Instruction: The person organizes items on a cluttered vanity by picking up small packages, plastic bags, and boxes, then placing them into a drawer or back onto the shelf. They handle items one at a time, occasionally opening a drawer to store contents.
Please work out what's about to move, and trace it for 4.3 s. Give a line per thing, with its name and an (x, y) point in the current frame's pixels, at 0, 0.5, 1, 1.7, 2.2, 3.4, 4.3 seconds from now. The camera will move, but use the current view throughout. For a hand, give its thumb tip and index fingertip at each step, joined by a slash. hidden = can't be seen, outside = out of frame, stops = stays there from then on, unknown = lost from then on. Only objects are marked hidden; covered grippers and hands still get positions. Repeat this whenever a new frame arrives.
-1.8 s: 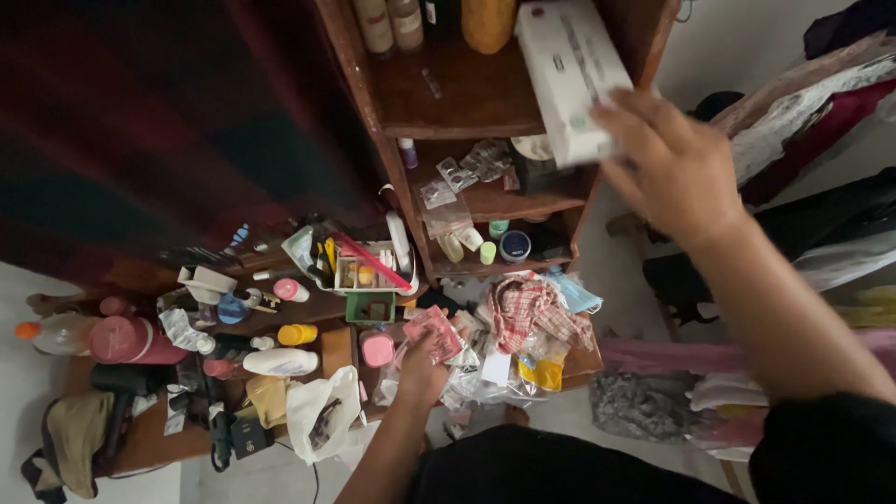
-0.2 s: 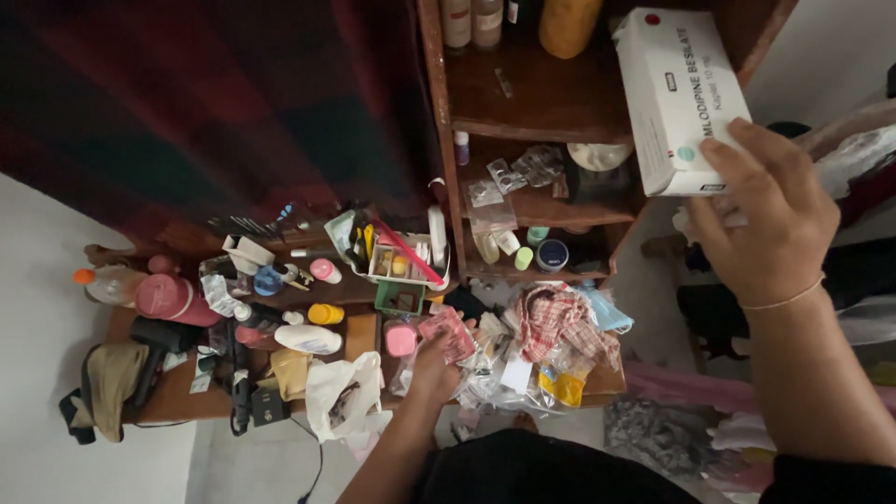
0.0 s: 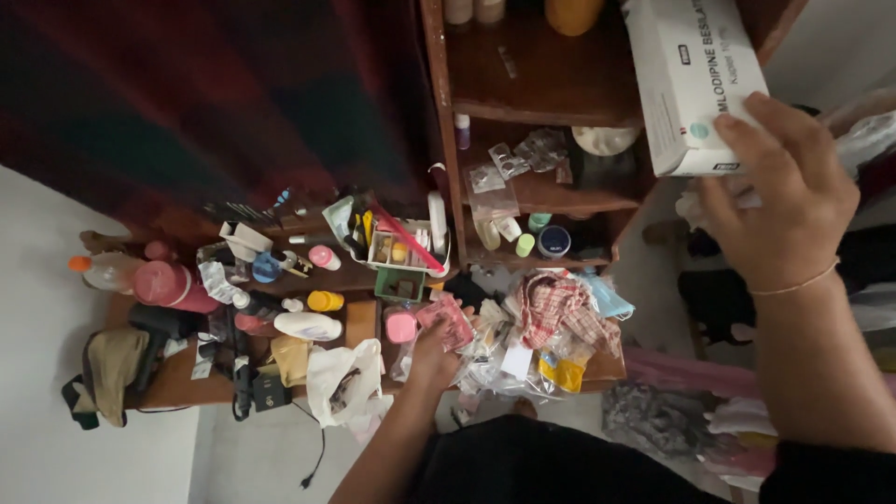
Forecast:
white medicine box: (696, 81) (677, 100) stops
pink and silver foil medicine strips: (445, 321) (440, 319) (439, 328) (456, 332) (472, 341) (491, 325) (478, 310)
red and white checkered cloth: (561, 311) (561, 311) (561, 311) (561, 311) (551, 303) (508, 325) (487, 333)
left hand: (449, 312)/(456, 300) (442, 317)/(445, 307) (443, 320)/(448, 314) (469, 327)/(472, 319) (452, 321)/(475, 318) (488, 313)/(507, 312) (458, 305)/(478, 288)
right hand: (722, 144)/(727, 119) (703, 127)/(695, 88) unknown

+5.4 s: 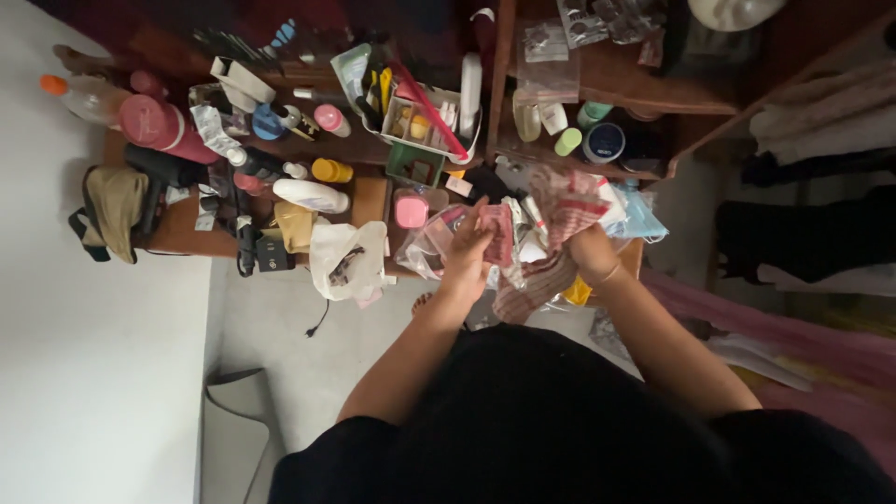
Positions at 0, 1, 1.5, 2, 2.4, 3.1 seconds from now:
pink and silver foil medicine strips: (496, 234) (486, 283) (468, 243) (499, 250) (482, 208) (486, 174)
red and white checkered cloth: (556, 227) (495, 266) (460, 289) (542, 208) stops
left hand: (499, 225)/(485, 200) (473, 237)/(475, 234) (466, 225)/(496, 229) (487, 232)/(501, 217) (488, 177)/(499, 183) (489, 155)/(503, 148)
right hand: (540, 258)/(549, 238) (486, 283)/(502, 283) (476, 302)/(480, 281) (552, 228)/(564, 211) (641, 152)/(683, 104) outside

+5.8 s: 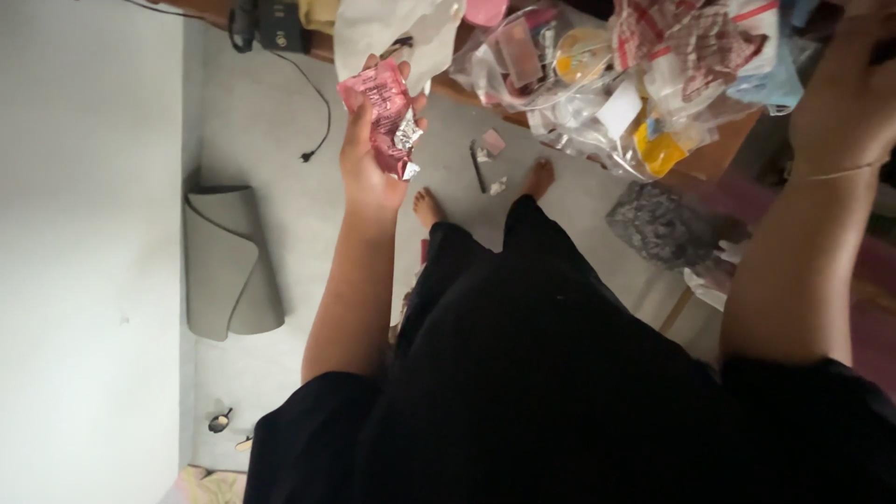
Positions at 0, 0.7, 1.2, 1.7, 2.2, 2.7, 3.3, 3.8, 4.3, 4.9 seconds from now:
pink and silver foil medicine strips: (382, 115) (390, 100) (479, 108) (591, 157) (624, 136) (658, 118) (746, 60) (708, 78) (679, 79) (695, 78)
red and white checkered cloth: (682, 45) (682, 45) outside (641, 53) (650, 62) (668, 82) (664, 96) (739, 118) (660, 94) (740, 83)
left hand: (367, 99)/(375, 66) (375, 90)/(393, 54) (448, 73)/(467, 52) (591, 101)/(593, 116) (625, 80)/(636, 71) (679, 76)/(659, 39) (741, 20)/(771, 35) (720, 29)/(721, 40) (724, 54)/(701, 52) (691, 46)/(701, 44)
right hand: outside/(867, 16) (719, 89)/(755, 47) (716, 45)/(734, 26) (616, 106)/(614, 92) (621, 113)/(625, 96) (669, 81)/(664, 72) (644, 100)/(651, 93) (631, 132)/(633, 118) (657, 65)/(667, 62) (747, 51)/(741, 49)

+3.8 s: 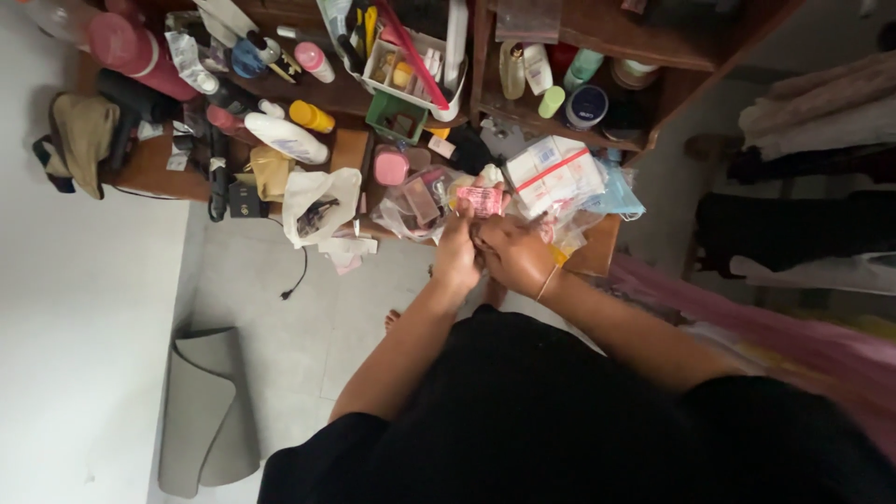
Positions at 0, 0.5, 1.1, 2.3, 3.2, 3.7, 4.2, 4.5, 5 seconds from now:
pink and silver foil medicine strips: (479, 206) (472, 207) (484, 205) (459, 206) (485, 224) (487, 243) (485, 181) (482, 215) (469, 192)
red and white checkered cloth: (547, 225) (483, 218) (510, 207) (468, 207) (515, 162) (484, 174) (472, 190) (485, 147) (472, 231)
left hand: (466, 179)/(486, 182) (482, 191)/(489, 189) (471, 187)/(481, 185) (451, 205)/(458, 194) (468, 242)/(471, 218) (486, 206)/(485, 181) (483, 215)/(472, 186) (480, 220)/(470, 200) (448, 186)/(448, 183)
right hand: (475, 244)/(475, 234) (479, 198)/(488, 196) (515, 185)/(513, 185) (463, 242)/(470, 187) (500, 166)/(508, 155) (492, 183)/(493, 182) (476, 200)/(472, 184) (485, 166)/(487, 150) (465, 232)/(461, 215)

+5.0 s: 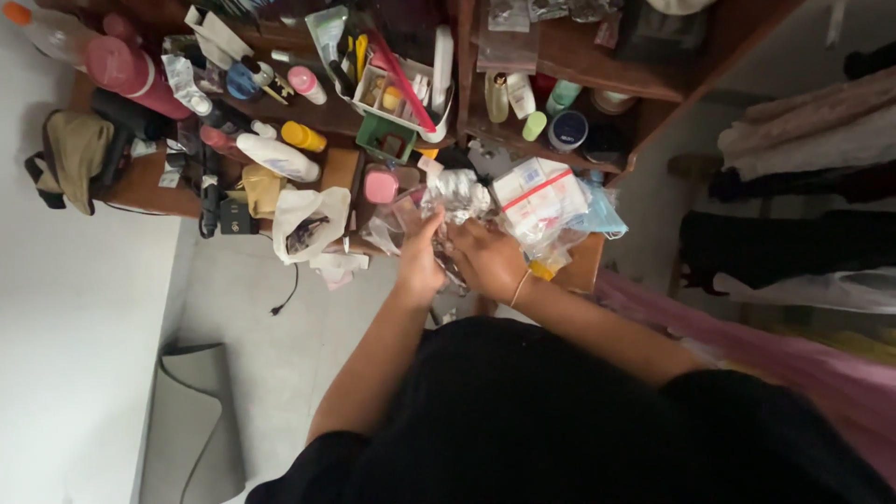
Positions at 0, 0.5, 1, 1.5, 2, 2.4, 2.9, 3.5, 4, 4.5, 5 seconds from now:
pink and silver foil medicine strips: (455, 210) (454, 222) (459, 201) (442, 201) (454, 217) (444, 187) (464, 203) (481, 242) (483, 241) (475, 247) (455, 249)
red and white checkered cloth: (455, 249) (522, 203) (476, 208) (484, 228) (485, 239) (511, 221) (485, 156) (486, 170) (489, 144) (493, 159) (503, 194)
left hand: (435, 205)/(435, 201) (448, 214)/(454, 200) (485, 228)/(471, 198) (423, 184)/(423, 168) (460, 191)/(437, 175) (430, 196)/(482, 178) (467, 225)/(492, 209) (500, 240)/(484, 180) (485, 226)/(470, 182) (457, 241)/(458, 214) (440, 239)/(441, 223)
right hand: (451, 249)/(448, 233) (464, 226)/(456, 211) (472, 227)/(470, 203) (480, 257)/(472, 236) (474, 255)/(482, 237) (467, 261)/(462, 243) (491, 185)/(487, 160) (488, 206)/(489, 177) (490, 176)/(485, 150) (493, 193)/(486, 174) (488, 183)/(486, 179)

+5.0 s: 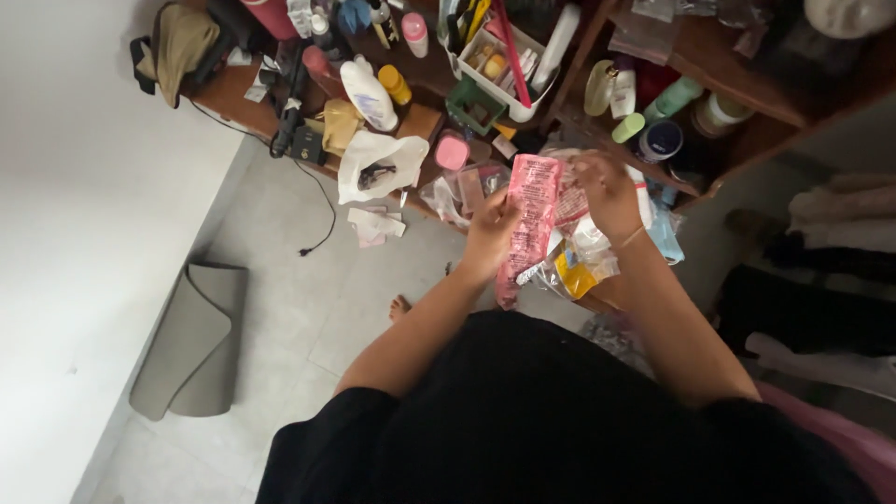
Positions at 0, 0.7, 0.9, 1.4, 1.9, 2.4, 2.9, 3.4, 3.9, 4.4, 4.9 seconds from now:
pink and silver foil medicine strips: (529, 217) (510, 209) (527, 214) (542, 201) (501, 149) (483, 125) (484, 116) (512, 128) (522, 134) (540, 123) (521, 130)
red and white checkered cloth: (571, 189) (559, 168) stops
silver blister packs: (737, 3) (737, 3) (737, 3) (737, 3) (737, 3) (737, 3) (737, 3) outside (635, 22) (570, 84) (551, 95)
round white jar: (848, 17) (848, 17) (848, 17) (848, 17) (848, 17) (848, 17) (848, 17) (848, 17) (848, 17) (848, 17) outside
left hand: (518, 204)/(522, 190) (510, 200)/(498, 177) (526, 218)/(510, 179) (531, 194)/(530, 180) (493, 139)/(495, 125) (491, 101)/(486, 121) (492, 94)/(503, 101) (526, 105)/(522, 122) (541, 98)/(526, 123) (557, 76)/(553, 85) (547, 86)/(532, 113)
right hand: (576, 165)/(574, 161) (514, 242)/(508, 232) (539, 226)/(539, 223) (550, 204)/(568, 177) (510, 158)/(515, 143) (531, 117)/(537, 103) (680, 20)/outside (685, 44)/outside (609, 79)/(607, 63) (682, 91)/(688, 86) (685, 5)/(764, 1)

